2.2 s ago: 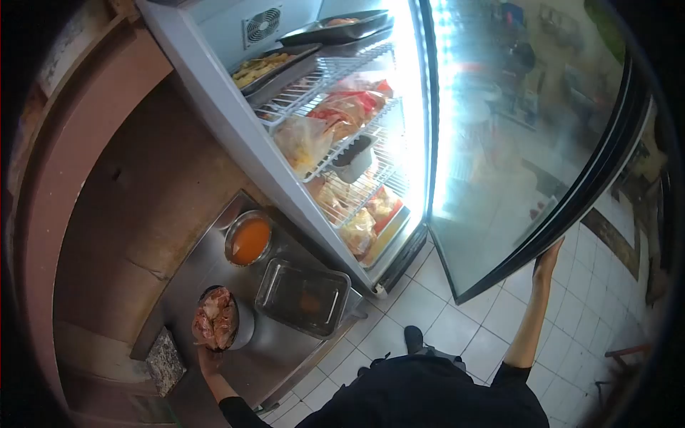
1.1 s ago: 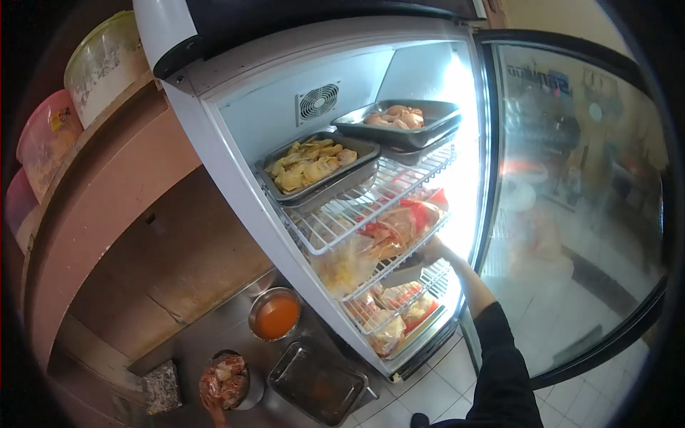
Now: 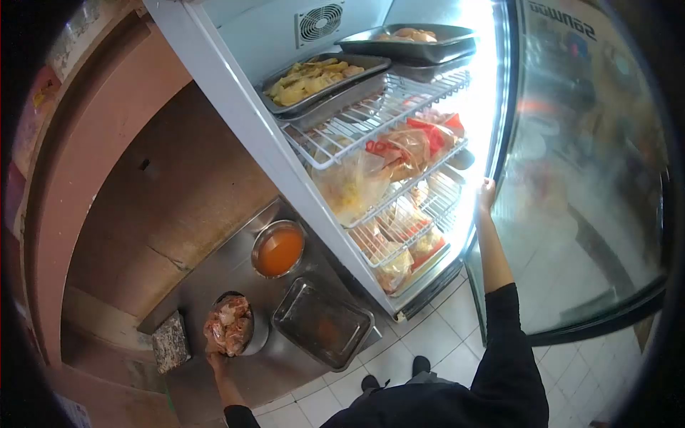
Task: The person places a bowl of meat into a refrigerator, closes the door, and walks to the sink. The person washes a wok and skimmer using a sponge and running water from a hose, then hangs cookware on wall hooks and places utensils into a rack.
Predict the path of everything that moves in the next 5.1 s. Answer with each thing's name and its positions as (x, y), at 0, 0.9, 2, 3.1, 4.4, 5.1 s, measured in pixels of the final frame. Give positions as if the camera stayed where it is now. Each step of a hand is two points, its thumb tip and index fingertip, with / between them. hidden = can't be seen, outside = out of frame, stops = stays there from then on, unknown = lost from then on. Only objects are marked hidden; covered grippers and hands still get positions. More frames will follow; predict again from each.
metal pot of bagged meat: (234, 325) (234, 351) (440, 260) (408, 220) (410, 212) (401, 215)
left hand: (207, 348)/(214, 347) (223, 371)/(226, 368) (408, 275)/(399, 262) (382, 236)/(357, 232) (425, 223)/(366, 233) (404, 235)/(367, 231)
right hand: (480, 181)/(478, 183) (237, 333)/(244, 318) (491, 240)/(493, 228) (424, 179)/(421, 172) (422, 138)/(418, 140) (451, 198)/(453, 214)

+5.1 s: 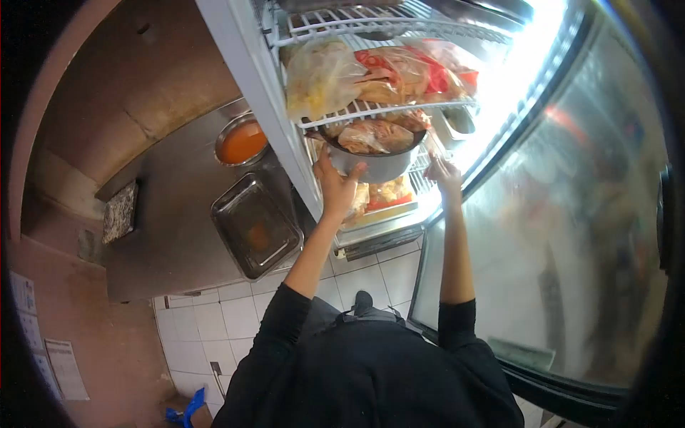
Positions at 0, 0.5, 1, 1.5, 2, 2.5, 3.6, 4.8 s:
glass refrigerator door: (557, 241) (555, 249) (564, 243) (511, 237) (523, 241) (554, 188) hidden hidden
left hand: (364, 166)/(328, 146) (350, 226)/(347, 218) (313, 297)/(318, 297) (355, 367)/(367, 364) (356, 309)/(356, 293) (341, 221)/(315, 202) (607, 289)/(607, 288) (639, 258)/(643, 250)
right hand: (433, 154)/(428, 172) (407, 330)/(405, 337) (482, 342)/(484, 331) (443, 343)/(437, 337) (464, 360)/(455, 352) (518, 374)/(511, 369) (557, 376)/(559, 373) (636, 262)/(640, 258)

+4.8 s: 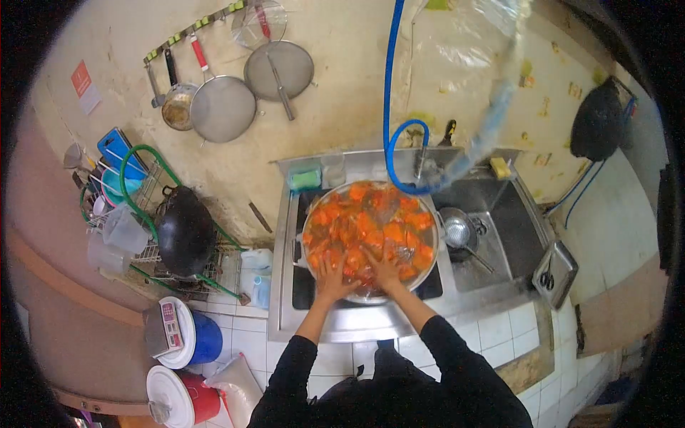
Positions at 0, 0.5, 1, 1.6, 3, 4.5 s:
green sponge: (306, 179) (306, 179) (306, 179) (306, 179) (306, 179) (381, 230)
clear plastic soap dish: (305, 181) (305, 181) (305, 181) (305, 181) (312, 173) (410, 217)
steel wool scourer: hidden hidden hidden hidden (470, 204) (506, 224)
left hand: (357, 281)/(345, 252) (356, 269)/(351, 254) (355, 234)/(350, 250) (399, 256)/(392, 238) (304, 181)/(302, 190) (381, 247)/(368, 242)
right hand: (370, 280)/(369, 250) (374, 251)/(362, 236) (382, 228)/(380, 224) (441, 225)/(441, 233) (468, 208)/(469, 205) (502, 221)/(503, 219)

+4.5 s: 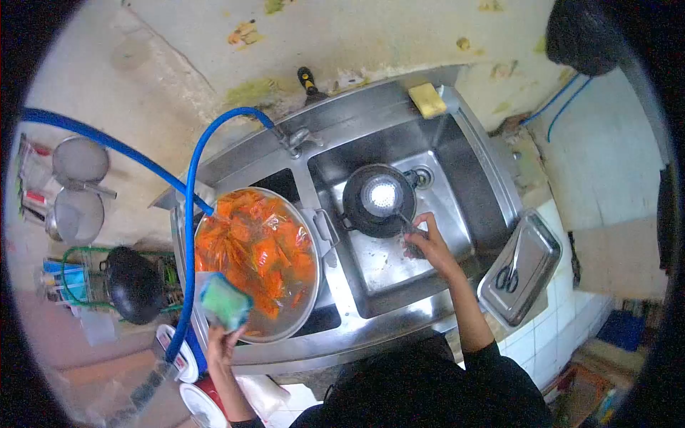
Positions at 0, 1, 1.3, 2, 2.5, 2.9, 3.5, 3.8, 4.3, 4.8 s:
green sponge: (224, 300) (402, 264) (402, 260) (399, 232) (395, 207) (365, 181) (387, 231) (402, 253) stops
clear plastic soap dish: (226, 304) (401, 262) (399, 256) (395, 244) stops
steel wool scourer: (413, 245) (435, 232) (444, 243) (444, 243) (444, 243) (444, 243) (444, 243) (444, 243) (457, 253) (377, 217)
left hand: (223, 327)/(221, 310) (401, 280)/(399, 267) (390, 265)/(392, 260) (417, 221)/(425, 229) (402, 234)/(406, 237) (389, 238)/(398, 247) (384, 251)/(390, 259) (375, 248)/(366, 250) (379, 252)/(385, 260) (382, 246)/(391, 260)
right hand: (408, 236)/(414, 225) (430, 238)/(428, 225) (407, 278)/(401, 274) (409, 275)/(400, 270) (393, 215)/(390, 204) (356, 181)/(358, 176) (382, 238)/(387, 232) (418, 261)/(415, 248) (453, 262)/(453, 246) (381, 222)/(378, 212)

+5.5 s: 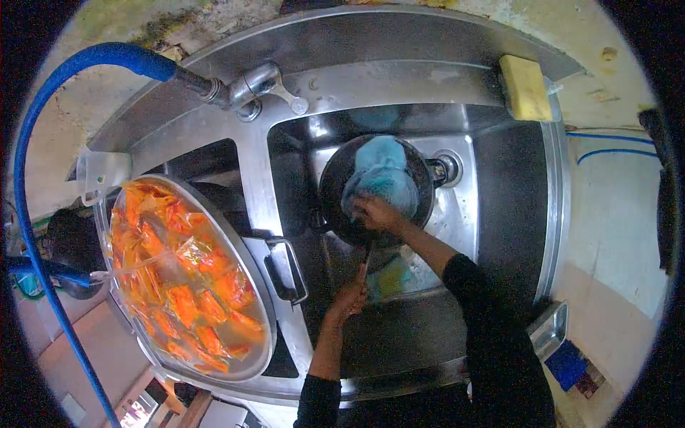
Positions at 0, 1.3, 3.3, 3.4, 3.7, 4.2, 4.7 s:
steel wool scourer: (362, 207) (377, 204) (395, 212) (408, 197) (374, 199) (377, 202) (446, 162)
perforated metal skimmer: (382, 194) (388, 193) (386, 194) (387, 195) (386, 191) (390, 195) (404, 194)
left hand: (360, 270)/(364, 291) (365, 271)/(357, 275) (355, 281)/(357, 265) (359, 281)/(357, 270) (367, 278)/(361, 274) (377, 275)/(378, 289) (383, 279)/(379, 301)
right hand: (362, 204)/(357, 189) (375, 220)/(364, 204) (392, 216)/(381, 203) (402, 205)/(393, 191) (377, 205)/(368, 188) (373, 216)/(362, 198) (434, 170)/(434, 156)

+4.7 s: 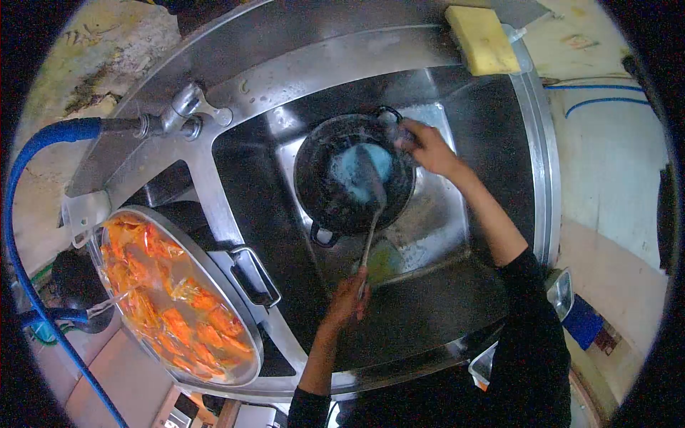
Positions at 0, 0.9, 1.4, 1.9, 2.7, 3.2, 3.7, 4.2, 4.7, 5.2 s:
steel wool scourer: (402, 137) (339, 186) (364, 206) (396, 186) (376, 165) (363, 166) (404, 153) (378, 154) (360, 215) (367, 197)
perforated metal skimmer: (370, 177) (360, 202) (369, 197) (368, 190) (365, 195) (374, 202) (439, 254) (430, 219) stops
left hand: (362, 269)/(362, 291) (340, 276)/(339, 284) (354, 291)/(345, 271) (357, 269)/(367, 295) (358, 274)/(366, 302) (360, 295)/(355, 276) (398, 293)/(387, 307) (370, 271)/(355, 265) (343, 242)/(334, 239) (338, 236)/(326, 226)
right hand: (396, 147)/(396, 132) (339, 195)/(329, 188) (363, 216)/(356, 205) (390, 193)/(392, 182) (367, 167)/(377, 159) (352, 181)/(354, 172) (399, 158)/(403, 141) (377, 162)/(374, 148) (358, 217)/(351, 202) (362, 212)/(360, 197)

